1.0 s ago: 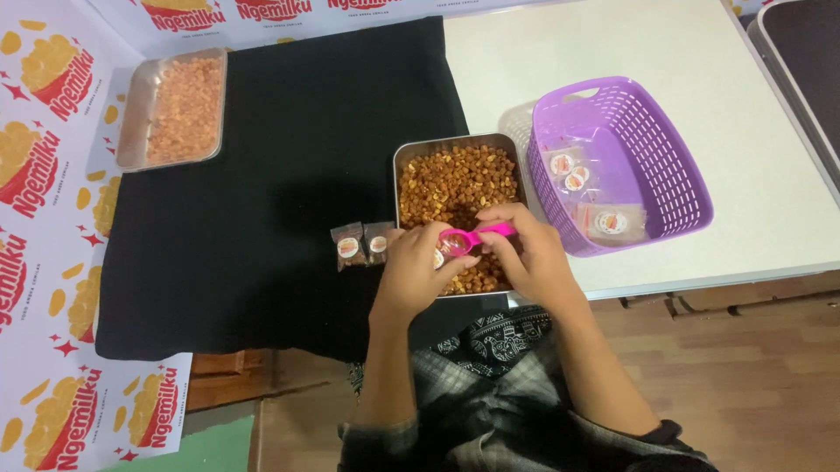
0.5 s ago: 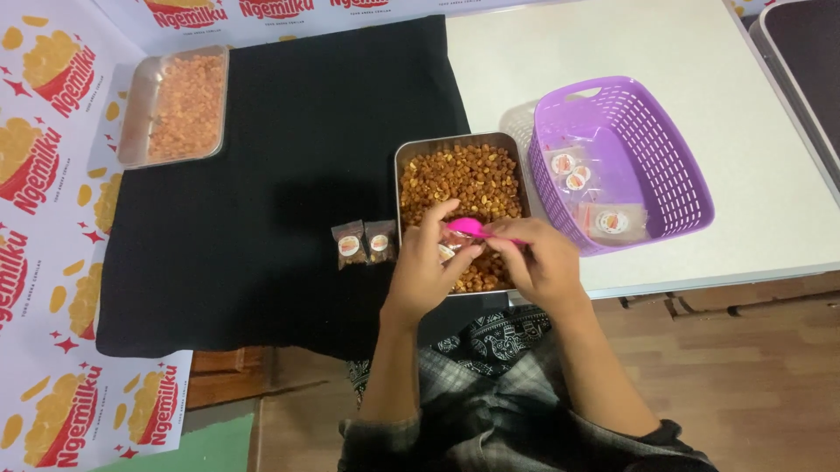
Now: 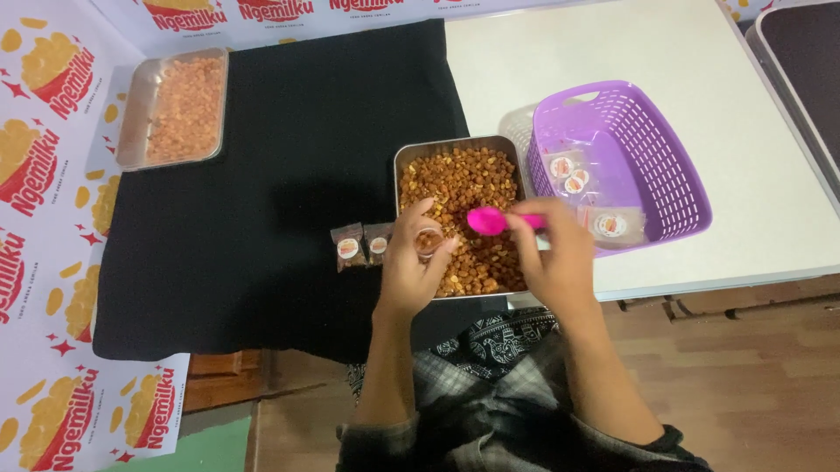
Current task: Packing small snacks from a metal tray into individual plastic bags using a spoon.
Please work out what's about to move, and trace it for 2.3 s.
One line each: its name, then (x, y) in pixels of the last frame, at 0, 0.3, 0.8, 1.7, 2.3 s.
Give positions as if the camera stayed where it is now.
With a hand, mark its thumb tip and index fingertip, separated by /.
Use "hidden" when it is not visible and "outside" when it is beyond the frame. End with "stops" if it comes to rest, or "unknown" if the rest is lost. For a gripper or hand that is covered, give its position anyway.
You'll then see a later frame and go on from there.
pink plastic spoon: (503, 222) (481, 233) hidden hidden (476, 235)
small clear snack bag with round label: (428, 243) (434, 245) (451, 254) (473, 252) (465, 252)
left hand: (452, 240)/(431, 202) (467, 249)/(422, 199) (440, 239)/(430, 195) (467, 238)/(472, 237) (459, 240)/(461, 247)
right hand: (508, 216)/(515, 208) (482, 229)/(484, 223) (461, 241)/(461, 235) (478, 228)/(476, 237) (470, 247)/(485, 251)

